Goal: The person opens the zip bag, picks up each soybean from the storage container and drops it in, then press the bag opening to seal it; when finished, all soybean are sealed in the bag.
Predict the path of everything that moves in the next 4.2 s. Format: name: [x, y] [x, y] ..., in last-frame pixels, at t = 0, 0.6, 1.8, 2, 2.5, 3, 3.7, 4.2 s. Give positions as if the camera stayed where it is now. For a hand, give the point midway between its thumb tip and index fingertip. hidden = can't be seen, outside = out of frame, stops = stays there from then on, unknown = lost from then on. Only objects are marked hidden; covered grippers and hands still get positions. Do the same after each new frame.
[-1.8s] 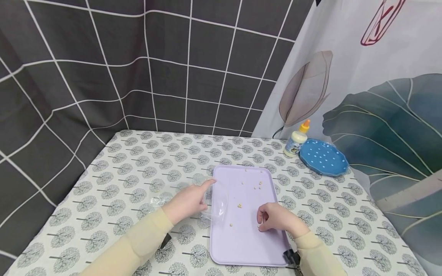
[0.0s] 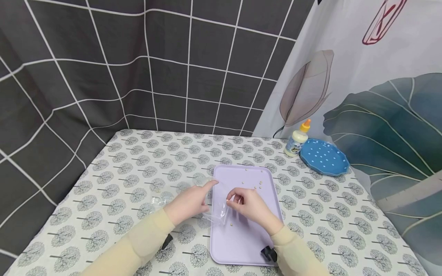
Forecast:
soybean: [231, 225] [231, 225] [231, 225] [231, 224] [229, 203] [224, 203] hidden hidden
right hand: [230, 204] [236, 207] [235, 228] [235, 227] [231, 206] [227, 205] [235, 202] [244, 202]

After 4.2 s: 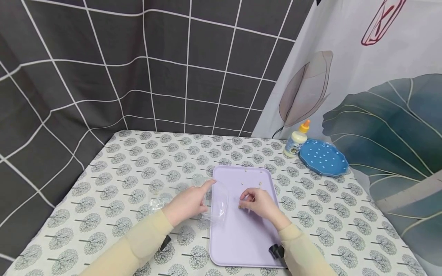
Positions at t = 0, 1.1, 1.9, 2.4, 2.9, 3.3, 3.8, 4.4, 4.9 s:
soybean: [239, 207] [240, 207] [235, 199] [227, 202] hidden hidden hidden hidden hidden
soybean: hidden hidden hidden hidden hidden hidden [239, 206] [240, 205] [237, 197]
right hand: [243, 203] [244, 210] [238, 202] [230, 204] [235, 205] [239, 203] [243, 207] [244, 207] [239, 200]

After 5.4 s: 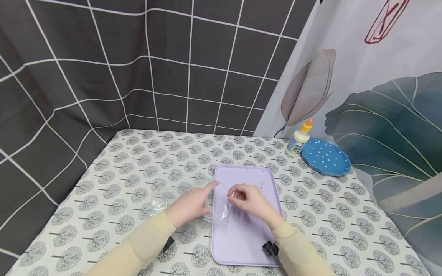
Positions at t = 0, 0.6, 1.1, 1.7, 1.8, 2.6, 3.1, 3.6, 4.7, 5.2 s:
soybean: hidden hidden hidden hidden hidden [242, 206] [235, 196] [228, 199] hidden hidden
right hand: [231, 199] [229, 202] [234, 194] [242, 207] [243, 208] [245, 207] [238, 199] [231, 201] [249, 193] [258, 191]

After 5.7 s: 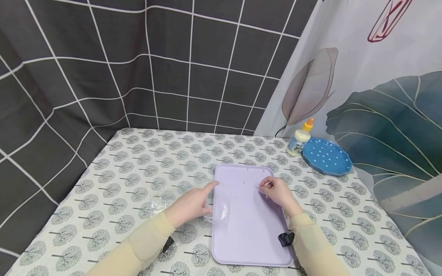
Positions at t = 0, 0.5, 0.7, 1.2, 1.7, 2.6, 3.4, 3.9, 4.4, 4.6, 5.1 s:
soybean: [262, 187] [262, 187] [262, 187] [262, 187] [259, 187] [230, 193] hidden hidden hidden hidden hidden
right hand: [264, 189] [266, 187] [266, 188] [266, 189] [263, 188] [234, 196] [242, 191] [255, 187] [260, 188] stops

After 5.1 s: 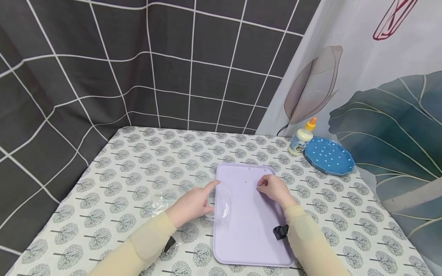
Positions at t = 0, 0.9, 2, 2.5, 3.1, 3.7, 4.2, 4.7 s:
soybean: [258, 187] [236, 193] hidden hidden hidden hidden hidden hidden
soybean: [246, 182] [246, 182] [246, 182] [246, 182] [246, 182] [247, 183] [244, 182] [231, 191]
right hand: [261, 189] [239, 195] [240, 190] [249, 185] [251, 182] [250, 184] [246, 184] [234, 193]

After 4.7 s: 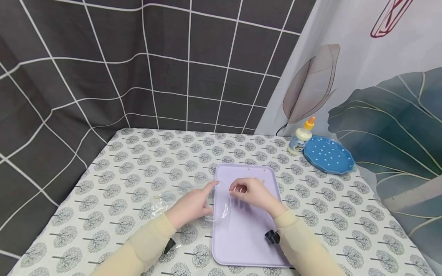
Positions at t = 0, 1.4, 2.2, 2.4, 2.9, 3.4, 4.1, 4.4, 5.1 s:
soybean: hidden hidden [264, 182] [264, 182] [263, 182] [261, 182] [240, 187] [230, 193] hidden
right hand: [233, 194] [259, 182] [268, 181] [267, 182] [267, 184] [265, 183] [242, 189] [233, 196] [242, 191]

